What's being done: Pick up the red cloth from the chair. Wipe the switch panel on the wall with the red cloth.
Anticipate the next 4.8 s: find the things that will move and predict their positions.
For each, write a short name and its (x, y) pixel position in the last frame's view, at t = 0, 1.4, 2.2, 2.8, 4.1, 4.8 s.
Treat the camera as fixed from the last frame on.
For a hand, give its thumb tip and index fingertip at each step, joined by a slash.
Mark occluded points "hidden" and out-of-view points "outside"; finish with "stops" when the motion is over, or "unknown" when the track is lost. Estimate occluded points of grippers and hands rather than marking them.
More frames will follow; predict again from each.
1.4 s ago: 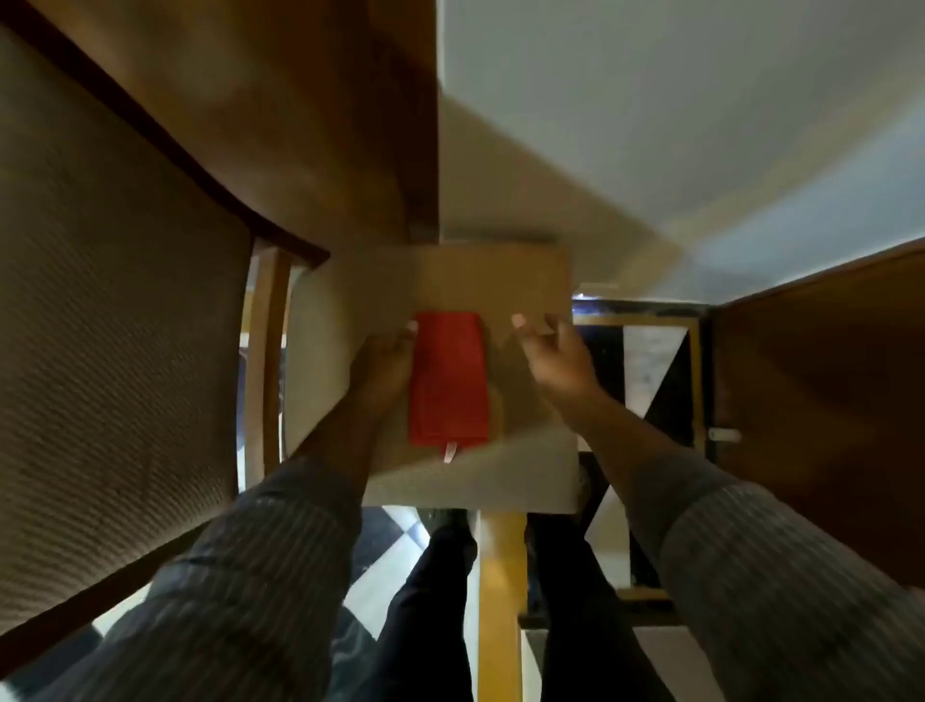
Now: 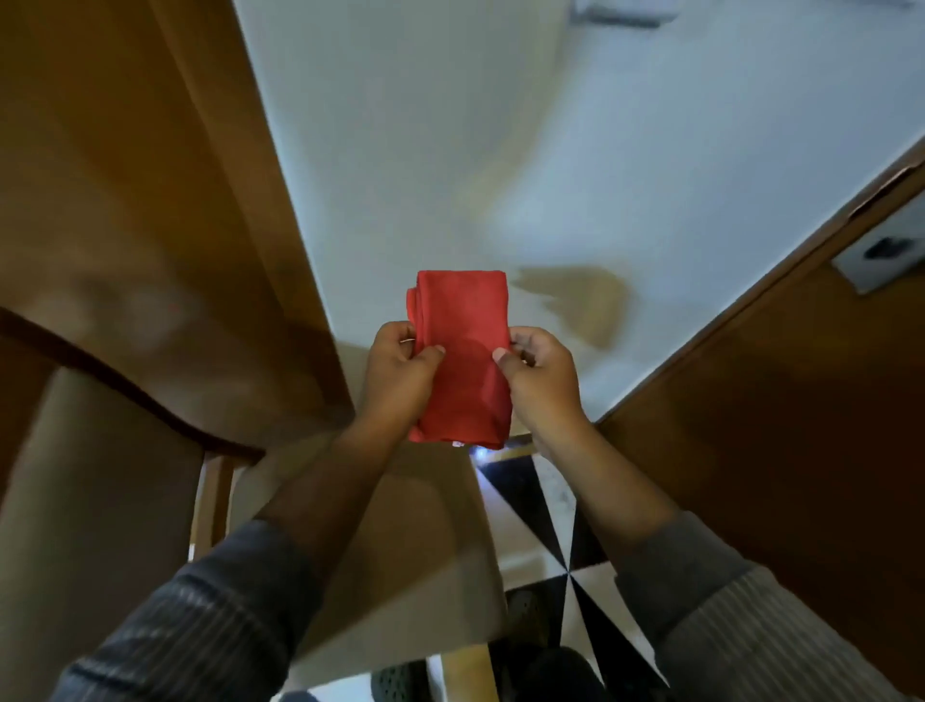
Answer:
red cloth: (461, 356) outside outside outside outside outside
left hand: (437, 345)/(428, 333) outside unknown
right hand: (501, 350)/(498, 337) outside outside outside outside outside

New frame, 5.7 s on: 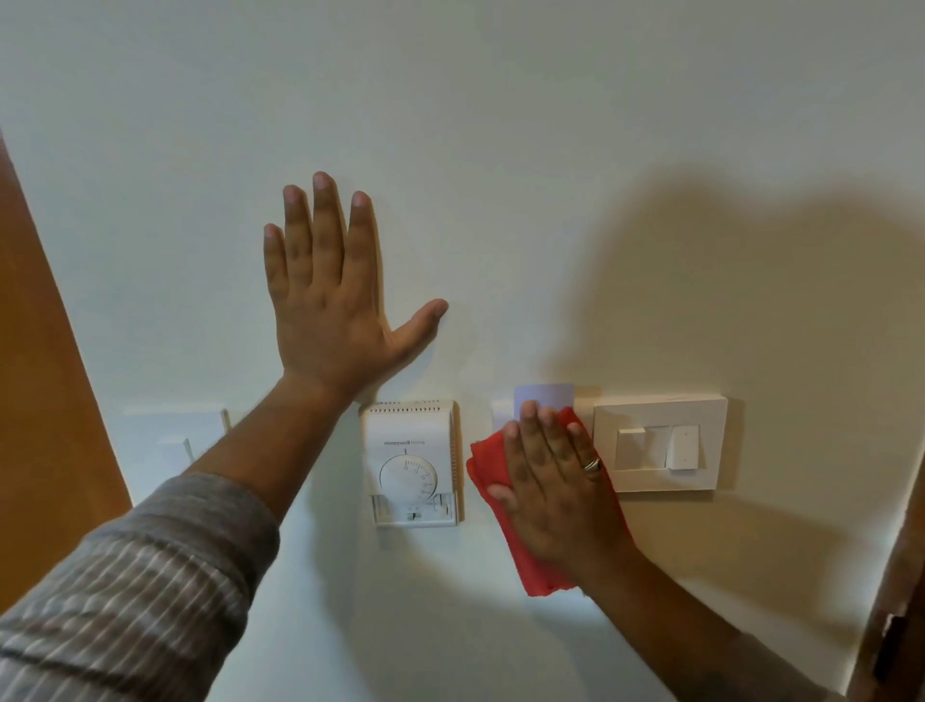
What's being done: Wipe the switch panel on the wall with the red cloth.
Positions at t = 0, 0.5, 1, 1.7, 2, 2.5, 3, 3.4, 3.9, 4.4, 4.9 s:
red cloth: (542, 499) (536, 494) (535, 489) (558, 512) (544, 507) (568, 513) (557, 509) (566, 502) (575, 512) (553, 501) (531, 519)
right hand: (493, 470)/(517, 404) (495, 456)/(529, 391) (477, 459)/(502, 395) (506, 496)/(507, 437) (486, 495)/(493, 431) (512, 496)/(517, 435) (513, 487)/(527, 418) (511, 499)/(483, 457) (521, 502)/(508, 450) (511, 471)/(537, 402) (547, 463)/(574, 409)

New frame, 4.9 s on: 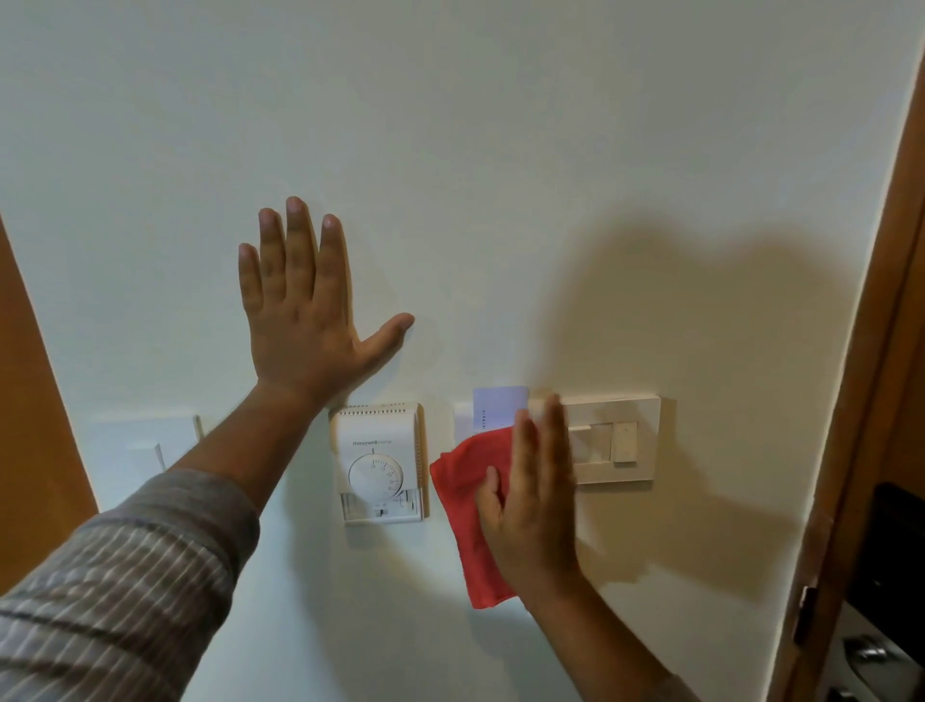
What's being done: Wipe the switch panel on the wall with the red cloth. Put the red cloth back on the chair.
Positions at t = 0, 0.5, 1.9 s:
red cloth: (488, 510) (491, 517) outside
left hand: (403, 308)/(321, 216) (398, 324)/(321, 235) outside
right hand: (503, 458)/(527, 409) (488, 453)/(514, 468) outside

